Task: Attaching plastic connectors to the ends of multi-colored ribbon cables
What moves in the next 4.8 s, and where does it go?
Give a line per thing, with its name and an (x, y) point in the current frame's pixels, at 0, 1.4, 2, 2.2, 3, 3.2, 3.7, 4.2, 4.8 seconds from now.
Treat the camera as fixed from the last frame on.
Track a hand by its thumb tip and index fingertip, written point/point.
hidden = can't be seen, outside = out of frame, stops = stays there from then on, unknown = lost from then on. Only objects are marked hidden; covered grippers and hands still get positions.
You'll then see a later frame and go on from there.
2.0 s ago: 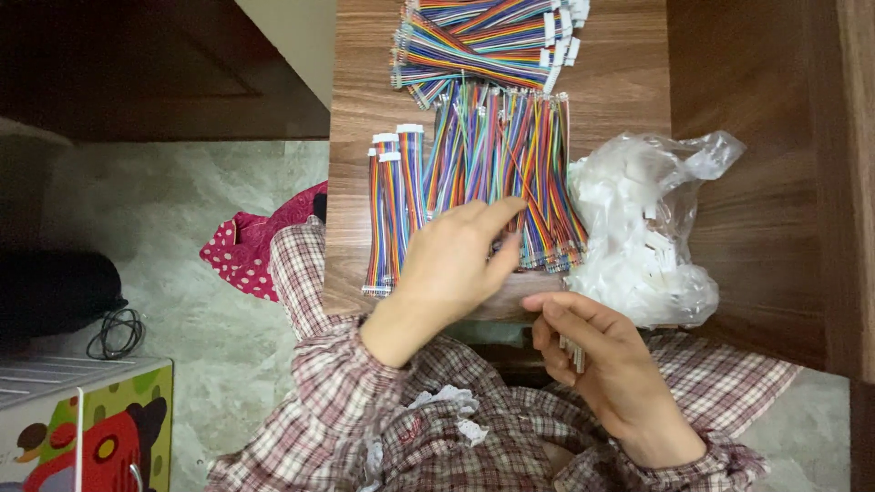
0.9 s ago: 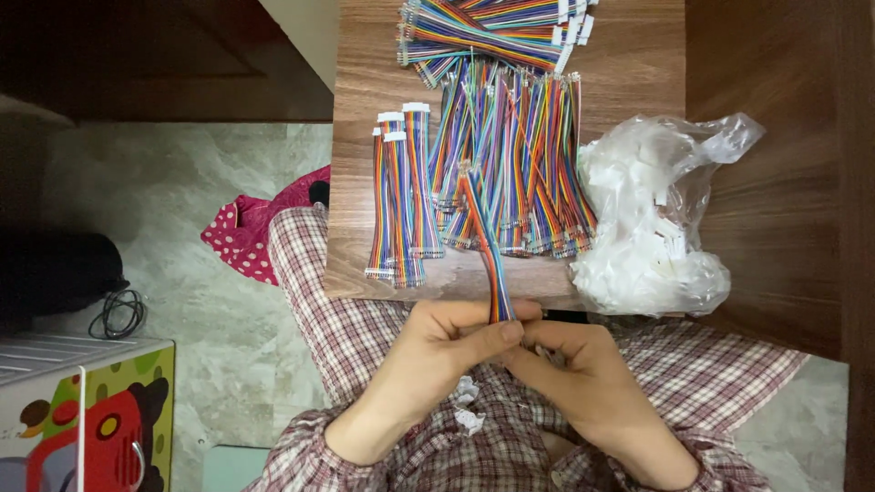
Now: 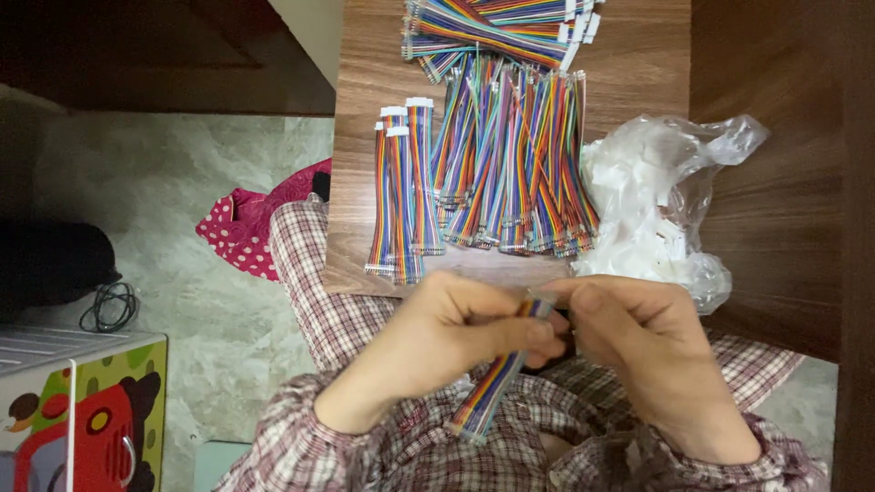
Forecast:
rainbow ribbon cable: (500, 366) (504, 372) (505, 376) (499, 379) (461, 339) (461, 356) (451, 372) (442, 372) (437, 368)
white plastic connector: hidden hidden hidden hidden (553, 298) (537, 315) (529, 342) (529, 354) (525, 350)
handful of white plastic connectors: hidden hidden hidden hidden (580, 344) (575, 343) (566, 381) hidden hidden
left hand: (553, 336)/(554, 354) (554, 340)/(548, 362) (553, 342)/(548, 368) (549, 349)/(541, 371) (513, 329)/(525, 338) (516, 352)/(528, 360) (514, 377)/(514, 393) (504, 373)/(501, 390) (502, 367)/(487, 384)
right hand: (583, 295)/(539, 295) (542, 304)/(529, 307) (560, 293)/(589, 360) (553, 304)/(519, 309) (561, 301)/(535, 280) (543, 327)/(523, 282) (537, 358)/(526, 343) (538, 365)/(521, 346) (532, 357)/(518, 342)

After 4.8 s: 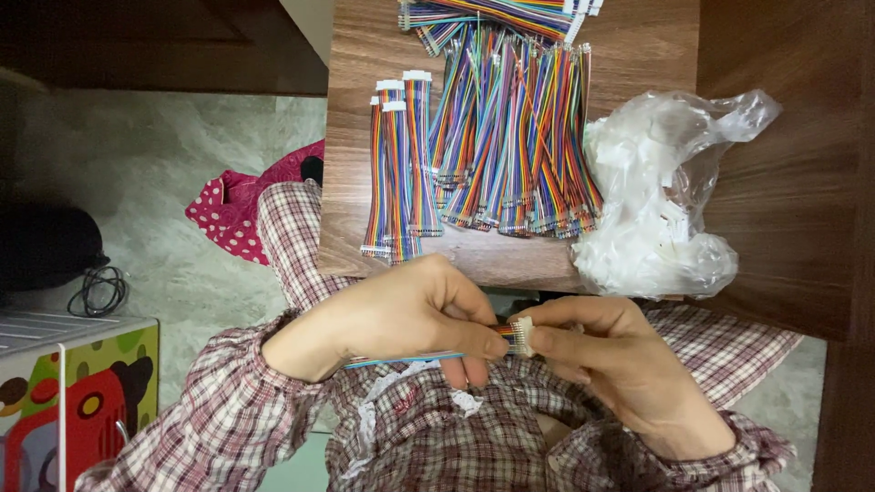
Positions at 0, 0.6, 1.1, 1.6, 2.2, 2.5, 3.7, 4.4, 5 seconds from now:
rainbow ribbon cable: (435, 351) (430, 336) (430, 334) (432, 335) (435, 324) (436, 319) (422, 165) stops
rainbow ribbon cable: hidden hidden hidden hidden hidden hidden (542, 138) (547, 222) (733, 195)
white plastic connector: (525, 333) (519, 325) (515, 321) (521, 323) (524, 308) (516, 302) (421, 96) stops
left hand: (503, 350)/(487, 368) (501, 340)/(486, 357) (505, 333)/(487, 354) (500, 335)/(469, 365) (500, 321)/(478, 332) (502, 315)/(480, 332) (532, 185)/(533, 182) (491, 170)/(504, 145) (513, 188)/(526, 167)
right hand: (532, 341)/(517, 326) (529, 330)/(519, 319) (515, 331)/(510, 319) (522, 333)/(518, 320) (529, 315)/(526, 298) (522, 311)/(517, 296) (547, 258)/(537, 255) (564, 300)/(536, 307) (704, 424)/(735, 431)

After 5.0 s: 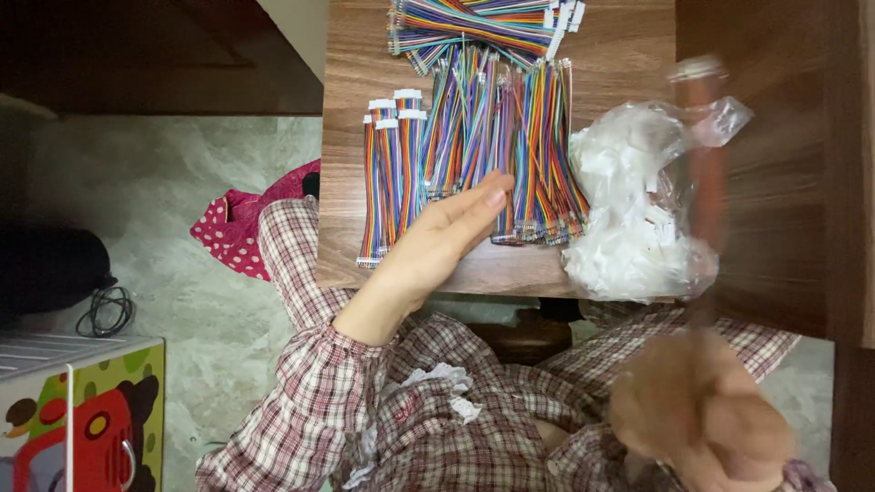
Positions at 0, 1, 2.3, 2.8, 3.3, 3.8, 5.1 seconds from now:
rainbow ribbon cable: (706, 198) (501, 245) (483, 360) (486, 358) (487, 361) (488, 353) (452, 349)
left hand: (501, 198)/(515, 178) (524, 267)/(548, 264) (538, 329)/(541, 341) (540, 332)/(535, 346) (542, 331)/(540, 348) (535, 325)/(541, 337) (497, 337)/(515, 331)
right hand: (688, 419)/(719, 426) (530, 350)/(533, 365) (554, 285)/(544, 308) (553, 288)/(547, 312) (556, 286)/(571, 344) (546, 287)/(526, 292) (513, 355)/(512, 378)

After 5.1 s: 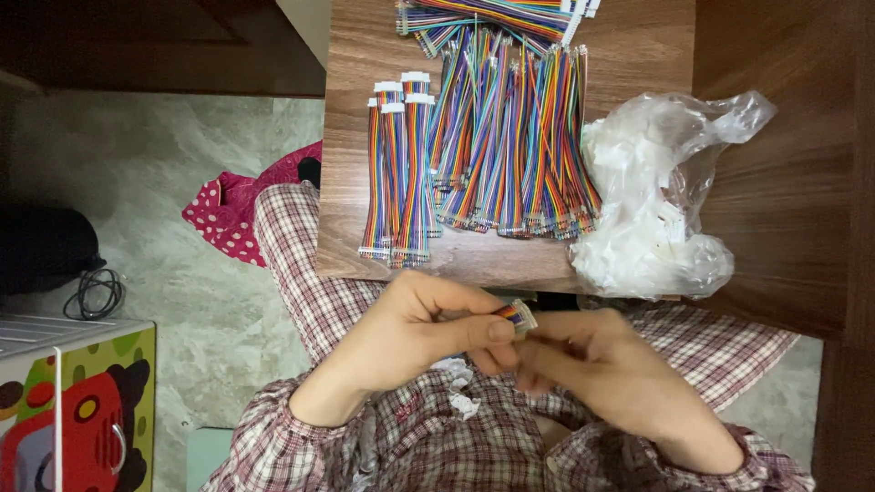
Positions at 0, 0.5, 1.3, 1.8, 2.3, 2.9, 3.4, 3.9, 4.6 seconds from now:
rainbow ribbon cable: (458, 344) (453, 366) (444, 359) (442, 352) (437, 345) (437, 341) (435, 329) (433, 321) (437, 286)
white plastic connector: hidden (536, 341) (538, 338) (532, 331) (528, 322) (524, 324) (523, 311) (523, 297) (532, 287)
handful of white plastic connectors: hidden hidden hidden hidden (579, 323) (569, 331) (565, 320) (563, 311) (563, 328)
left hand: (506, 333)/(524, 327) (512, 362)/(527, 366) (509, 356)/(514, 367) (513, 348)/(504, 363) (516, 339)/(498, 356) (505, 332)/(476, 364) (503, 318)/(472, 330) (505, 310)/(491, 323) (498, 306)/(501, 297)
right hand: (518, 351)/(516, 374) (532, 338)/(513, 338) (549, 341)/(528, 325) (547, 336)/(527, 316) (535, 333)/(526, 316) (528, 336)/(524, 323) (529, 324)/(524, 307) (532, 310)/(526, 298) (543, 295)/(540, 286)

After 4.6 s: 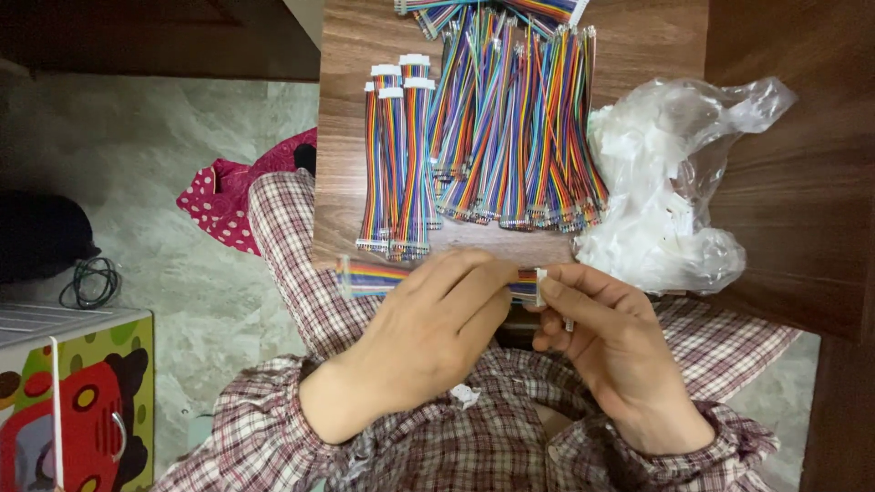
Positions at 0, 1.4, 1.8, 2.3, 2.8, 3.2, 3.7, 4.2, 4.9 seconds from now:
rainbow ribbon cable: (440, 282) (386, 159) stops
rainbow ribbon cable: hidden hidden hidden (497, 154) (541, 176) (494, 210) (483, 267) (489, 349) (494, 359)
white plastic connector: (541, 286) (394, 65) stops
handful of white plastic connectors: (569, 324) (553, 315) (549, 312) (532, 283) hidden hidden hidden hidden hidden
left hand: (504, 303)/(506, 294) (469, 148)/(475, 126) (469, 155)/(476, 124) (475, 249)/(488, 188) (530, 277)/(540, 299) (529, 255)/(547, 257) (487, 202)/(510, 202) (546, 322)/(552, 327) (545, 335)/(554, 339)
right hand: (548, 290)/(545, 280) (548, 275)/(526, 280) (544, 275)/(521, 280) (529, 229)/(529, 261) (520, 290)/(523, 315) (514, 313)/(516, 328) (502, 361)/(516, 389) (561, 276)/(551, 296) (551, 281)/(547, 303)

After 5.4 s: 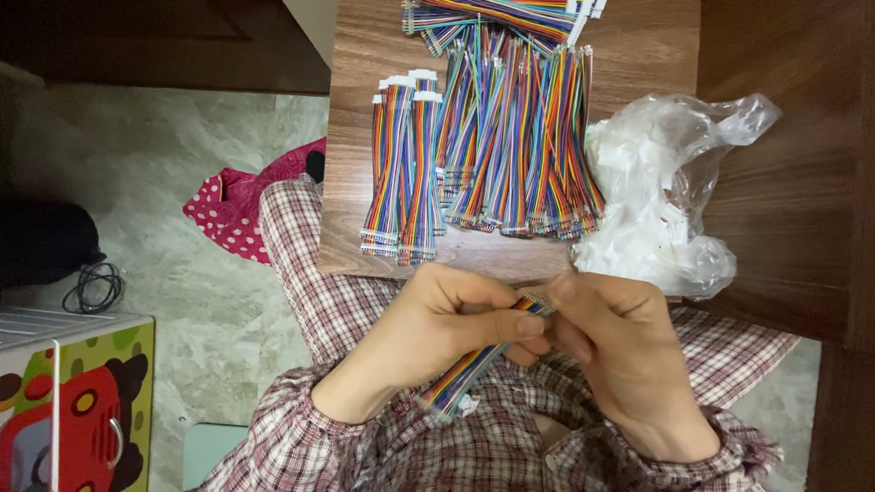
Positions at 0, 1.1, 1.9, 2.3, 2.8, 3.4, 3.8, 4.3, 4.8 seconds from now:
rainbow ribbon cable: (485, 354) (469, 352) (446, 344) (447, 345) (443, 340) (433, 339) (432, 336) (435, 339) (439, 325)
white plastic connector: hidden (547, 289) (537, 313) (538, 314) (535, 317) (529, 316) (529, 320) (529, 313) (530, 313)
left hand: (537, 327)/(542, 335) (524, 342)/(528, 356) (516, 338)/(515, 351) (514, 337)/(513, 350) (515, 336)/(501, 350) (507, 336)/(489, 351) (506, 334)/(491, 348) (514, 332)/(494, 346) (505, 320)/(493, 347)
right hand: (561, 287)/(566, 327) (547, 311)/(533, 272) (555, 315)/(532, 301) (552, 318)/(533, 300) (548, 322)/(534, 307) (538, 328)/(526, 306) (542, 331)/(528, 308) (539, 321)/(530, 304) (532, 326)/(528, 310)

